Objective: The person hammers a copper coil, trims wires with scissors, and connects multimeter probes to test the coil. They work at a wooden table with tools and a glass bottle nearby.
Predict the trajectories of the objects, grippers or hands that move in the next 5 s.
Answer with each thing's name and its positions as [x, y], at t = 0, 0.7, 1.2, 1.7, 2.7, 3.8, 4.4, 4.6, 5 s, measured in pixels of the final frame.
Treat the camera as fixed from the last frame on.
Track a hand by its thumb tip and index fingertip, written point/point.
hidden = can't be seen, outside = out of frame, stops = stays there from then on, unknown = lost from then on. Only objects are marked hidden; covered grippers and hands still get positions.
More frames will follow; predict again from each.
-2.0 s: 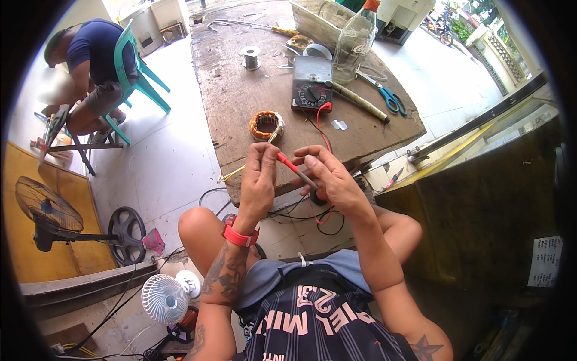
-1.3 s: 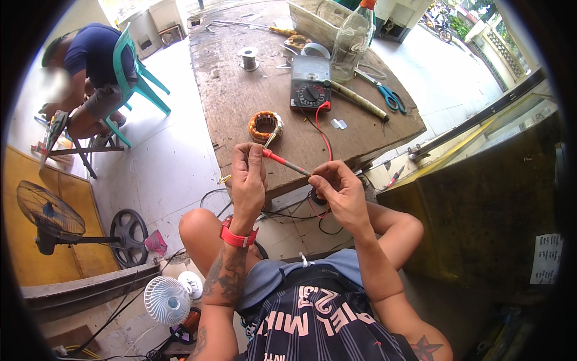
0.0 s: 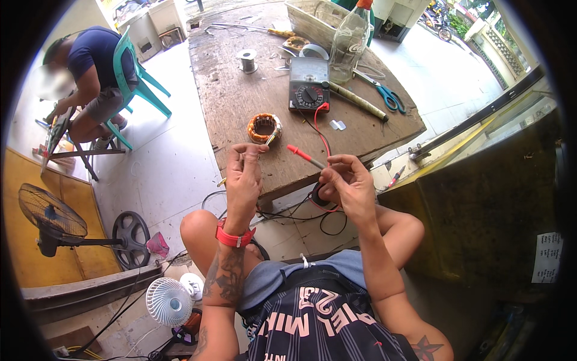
red and grey test probe: [307, 157] [277, 116] [242, 76] stops
blue-handled scissors: [384, 93] [384, 93] [384, 93] [384, 93] [380, 90] [311, 173] [310, 173] [311, 173] [346, 161]
left hand: [250, 145]/[257, 148] [273, 104]/[274, 113] [275, 95]/[266, 96] [303, 140]/[300, 136] [274, 155]/[283, 155] [278, 162]/[284, 161] [290, 165]/[280, 164] [290, 167]/[279, 167] [288, 164]/[277, 159]
right hand: [326, 169]/[329, 158] [301, 118]/[299, 118] [337, 134]/[333, 139] [329, 150]/[327, 153] [393, 97]/[396, 94] [305, 199]/[324, 169] [301, 202]/[318, 178] [299, 201]/[317, 178] [328, 172]/[348, 162]

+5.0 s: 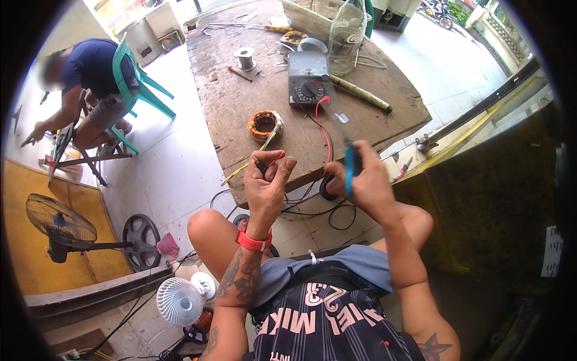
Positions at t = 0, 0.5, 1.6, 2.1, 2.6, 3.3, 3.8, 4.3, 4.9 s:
blue-handled scissors: [349, 155] [333, 165] [350, 152] [414, 103] [407, 101] stops
black test probe: hidden hidden hidden [287, 193] [285, 195] [278, 187] [294, 177] [295, 176] [311, 199]
left hand: [290, 160]/[279, 156] [274, 156]/[281, 153] [286, 158]/[274, 157] [274, 162]/[283, 153] [276, 170]/[279, 159] [259, 170]/[275, 160] [270, 169]/[279, 162] [271, 170]/[278, 162] [248, 178]/[242, 178]
right hand: [331, 167]/[352, 155] [323, 188]/[343, 163] [330, 161]/[352, 147] [408, 109]/[420, 114] [290, 173]/[290, 162] [287, 199]/[285, 180] [300, 188]/[296, 170] [300, 187]/[298, 170] [294, 195]/[298, 190]

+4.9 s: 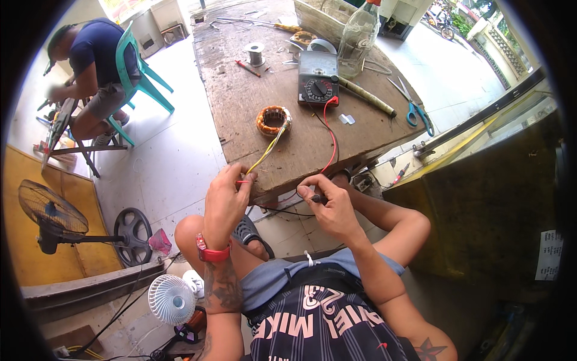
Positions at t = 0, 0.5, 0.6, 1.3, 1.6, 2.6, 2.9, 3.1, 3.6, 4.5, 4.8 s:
black test probe: [316, 198] [322, 181] [333, 166] [336, 164] [333, 167] [316, 177] [313, 177] [310, 179] [318, 174] hidden hidden
left hand: [253, 174]/[246, 173] [267, 170]/[268, 175] [271, 174]/[267, 178] [268, 168]/[255, 165] [259, 168]/[254, 160] [281, 169]/[279, 163] [293, 178]/[297, 172] [298, 180]/[301, 174] [294, 178]/[293, 174] [298, 181]/[296, 176] [298, 182]/[295, 176]
right hand: [300, 192]/[303, 188] [298, 180]/[286, 183] [318, 160]/[304, 164] [323, 159]/[310, 163] [314, 163]/[304, 170] [297, 174]/[289, 181] [298, 176]/[289, 183] [297, 180]/[289, 185] [318, 177]/[313, 163] unknown

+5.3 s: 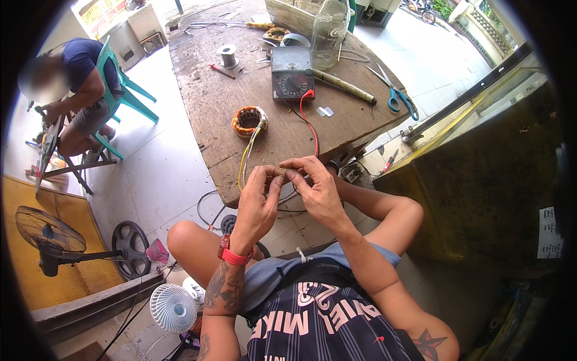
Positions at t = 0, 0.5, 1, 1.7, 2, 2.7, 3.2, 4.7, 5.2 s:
black test probe: hidden [303, 165] [298, 169] [299, 168] [300, 169] [300, 164] [290, 129] [347, 85] [374, 87]
red multimeter lead wire: [316, 143] [316, 137] [316, 138] [316, 138] [315, 135] [313, 129] [291, 201] [318, 145] [314, 140]
right hand: [289, 172]/[284, 165] [292, 165]/[287, 152] [281, 164]/[274, 154] [282, 164]/[275, 155] [282, 164]/[277, 155] [288, 154]/[286, 141] [282, 127]/[278, 123] [341, 82]/[344, 78] [362, 76]/[368, 80]

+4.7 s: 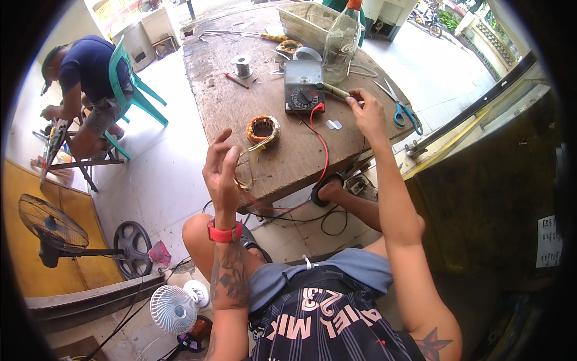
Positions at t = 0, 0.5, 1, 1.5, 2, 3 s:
copper coil with yellow and white wires: [262, 131] [262, 131] [264, 129] [241, 150] [241, 150] [265, 140]
black test probe: [355, 99] [381, 102] [373, 109] [360, 120] stops
left hand: [229, 149]/[238, 149] [207, 156]/[213, 158] [282, 134]/[262, 106] [210, 137]/[242, 121] [212, 137]/[244, 121] [279, 145]/[265, 137]
right hand: [349, 97]/[352, 93] [370, 91]/[375, 95] [351, 118]/[353, 112] [323, 170]/[324, 169] [330, 175]/[331, 173] [485, 258]/[501, 241]

